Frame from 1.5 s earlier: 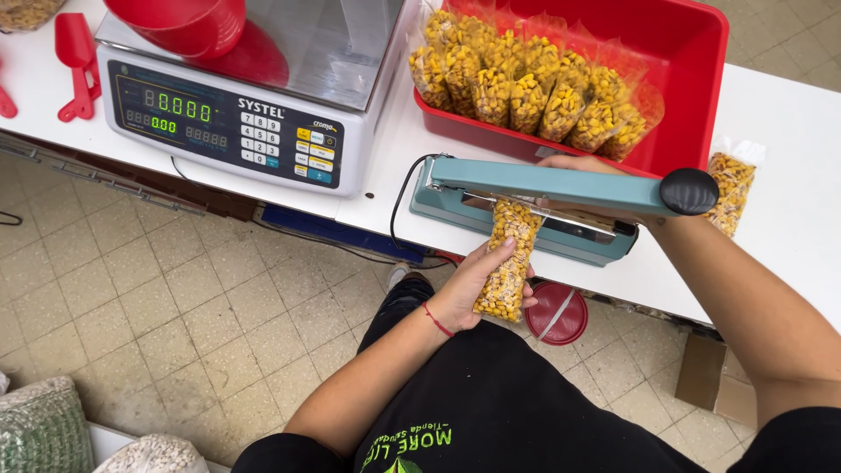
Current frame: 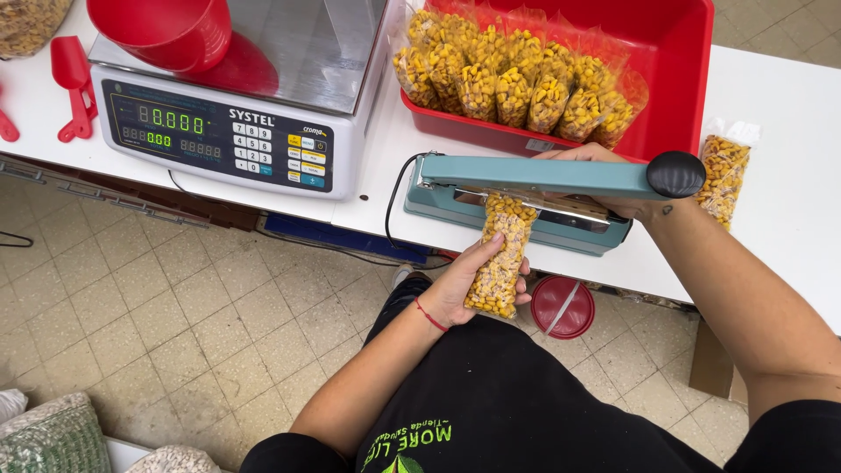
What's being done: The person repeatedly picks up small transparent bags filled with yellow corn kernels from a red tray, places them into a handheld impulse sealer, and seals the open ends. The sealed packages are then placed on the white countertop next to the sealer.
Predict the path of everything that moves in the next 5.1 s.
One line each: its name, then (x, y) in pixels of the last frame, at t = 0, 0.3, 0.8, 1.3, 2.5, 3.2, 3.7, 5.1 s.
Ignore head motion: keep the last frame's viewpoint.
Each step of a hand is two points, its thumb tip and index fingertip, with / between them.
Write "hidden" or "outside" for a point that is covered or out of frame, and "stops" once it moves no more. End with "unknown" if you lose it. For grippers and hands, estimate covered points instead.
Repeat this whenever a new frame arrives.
clear bag of corn kernels: (501, 255) (499, 254) (498, 255) (496, 253) (562, 257) (773, 201) stops
clear bag of corn kernels: (618, 116) (618, 116) (618, 116) (618, 116) (618, 116) (618, 116) (623, 128) (645, 125)
left hand: (505, 233)/(517, 246) (511, 246)/(516, 250) (509, 249)/(514, 250) (507, 250)/(512, 249) (563, 274)/(567, 226) (631, 107)/(676, 72) (617, 97)/(609, 111) (633, 102)/(632, 114)
right hand: (540, 190)/(531, 188) (548, 184)/(537, 186) (559, 177)/(542, 184) (557, 177)/(540, 182) (556, 299)/(594, 241) (782, 186)/(804, 186) (686, 224)/(690, 209) (644, 238)/(643, 226)

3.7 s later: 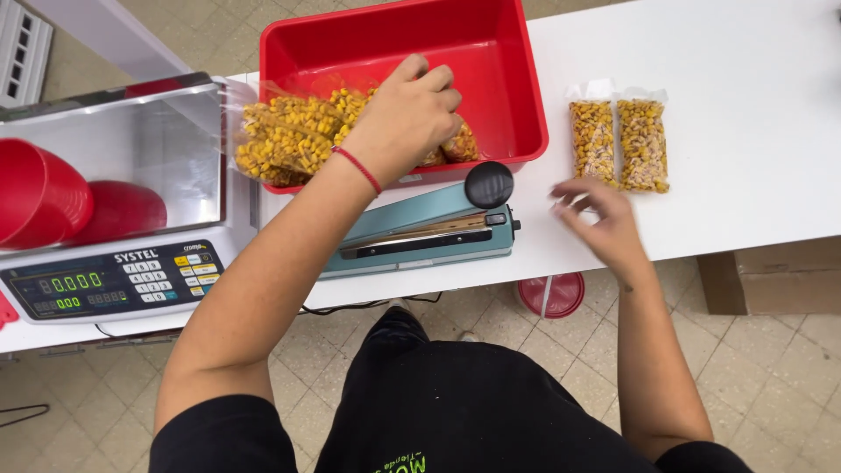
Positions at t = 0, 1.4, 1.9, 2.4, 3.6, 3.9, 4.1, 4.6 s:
clear bag of corn kernels: (459, 142) (475, 135) (486, 118) (606, 156) (588, 242) (582, 246) (582, 246) (590, 248)
left hand: (436, 120)/(435, 134) (446, 123)/(451, 132) (498, 78)/(485, 90) (665, 118)/(624, 82) (597, 225)/(594, 212) (592, 232)/(587, 219) (592, 230)/(585, 220) (604, 251)/(602, 214)
right hand: (554, 207)/(552, 191) (527, 231)/(523, 219) (501, 128)/(516, 73) (582, 175)/(606, 123) (620, 218)/(623, 214) (604, 228)/(606, 225) (607, 223)/(607, 222) (625, 227)/(622, 217)

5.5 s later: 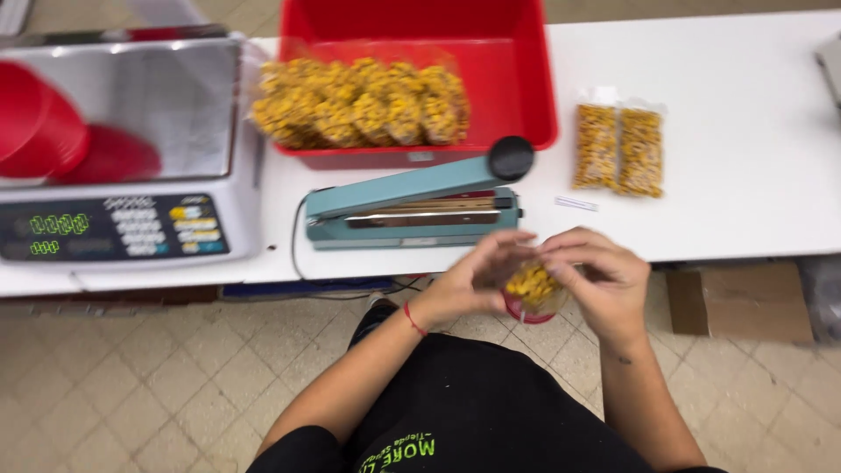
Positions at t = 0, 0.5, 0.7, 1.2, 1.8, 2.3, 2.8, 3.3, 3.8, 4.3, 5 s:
clear bag of corn kernels: (532, 284) (411, 273) (411, 269) (410, 266) (406, 271) (398, 272) (405, 274) (405, 271) (396, 272) stops
left hand: (516, 315)/(534, 233) (421, 266)/(426, 246) (416, 254)/(424, 249) (415, 256)/(422, 249) (411, 260)/(424, 250) (408, 255)/(422, 250) (396, 254)/(414, 248) (389, 272)/(400, 247) (389, 266)/(397, 248) stops
right hand: (541, 264)/(546, 258) (415, 212)/(420, 216) (416, 202)/(430, 206) (439, 209)/(452, 203) (432, 271)/(397, 225) (417, 278)/(366, 215) (445, 261)/(405, 215) (436, 261)/(402, 217) (416, 268)/(368, 216) (440, 205)/(408, 172) (474, 184)/(488, 185)

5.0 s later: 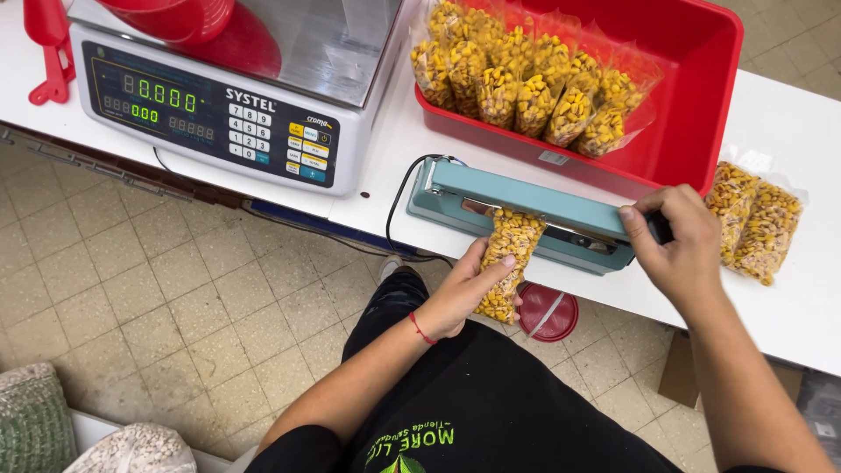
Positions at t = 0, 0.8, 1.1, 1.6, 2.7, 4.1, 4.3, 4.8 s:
right hand: (626, 209)/(638, 215) (628, 207)/(638, 222) (630, 206)/(640, 224) (631, 206)/(640, 223) (644, 193)/(662, 201) (523, 270)/(498, 201) (526, 265)/(510, 207) (517, 212)/(513, 165)

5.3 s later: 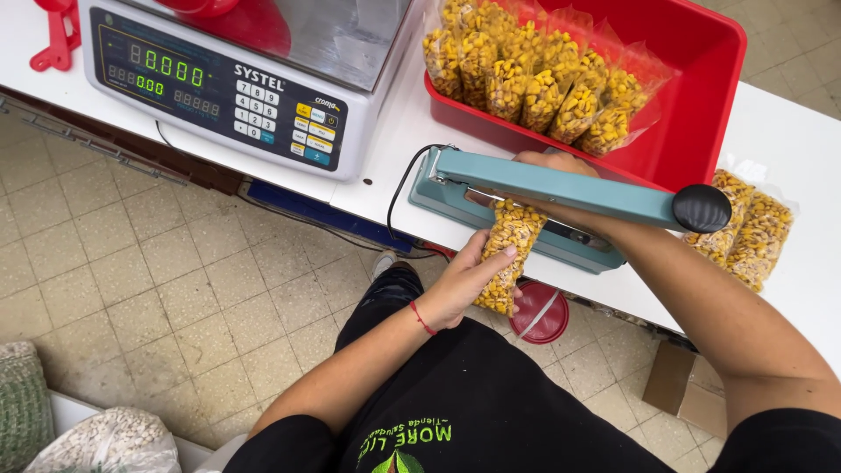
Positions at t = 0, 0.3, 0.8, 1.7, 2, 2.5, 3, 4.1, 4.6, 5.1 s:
clear bag of corn kernels: (507, 255) (508, 255) (506, 255) (503, 258) (508, 260) (592, 272) (773, 237) (757, 229) stops
clear bag of corn kernels: (624, 91) (624, 91) (624, 91) (624, 91) (624, 91) (624, 91) (624, 91) (662, 94) outside (695, 284)
left hand: (515, 250)/(512, 239) (516, 248)/(513, 237) (517, 250)/(515, 240) (509, 254)/(517, 240) (521, 263)/(525, 242) (609, 284)/(607, 249) (680, 259)/(716, 222) (739, 39)/(716, 45) outside (740, 320)/(751, 218)
right hand: (507, 193)/(504, 169) (545, 206)/(542, 190) (563, 198)/(560, 192) (576, 196)/(560, 192) (586, 207)/(576, 198) (588, 314)/(640, 273) (770, 238)/(826, 227) (687, 104)/(735, 55) (761, 220)/(830, 204) (638, 289)/(679, 265)

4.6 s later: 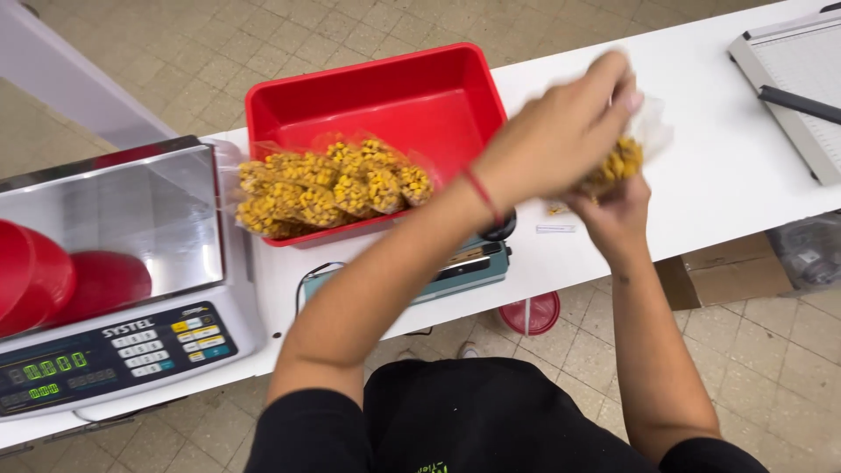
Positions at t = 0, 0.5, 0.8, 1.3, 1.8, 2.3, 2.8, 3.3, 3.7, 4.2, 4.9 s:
clear bag of corn kernels: (611, 164) (572, 246) (568, 245) (581, 238) (576, 251) (582, 254) (565, 291) (436, 331) (415, 327) stops
left hand: (636, 91)/(616, 106) (604, 267)/(556, 188) (604, 267)/(587, 216) (613, 255)/(600, 203) (593, 244)/(592, 226) (588, 247)/(589, 242) (535, 273)/(558, 276) (456, 332)/(443, 295) (419, 324)/(418, 299) (414, 315)/(421, 297) (410, 318)/(417, 298)
right hand: (559, 188)/(594, 147) (544, 272)/(561, 231) (586, 272)/(603, 223) (605, 231)/(608, 231) (590, 245)/(597, 237) (597, 245)/(601, 239) (582, 285)/(585, 282) (425, 277)/(434, 275) (408, 253)/(415, 245) (417, 258)/(420, 242) (437, 331)/(376, 279)

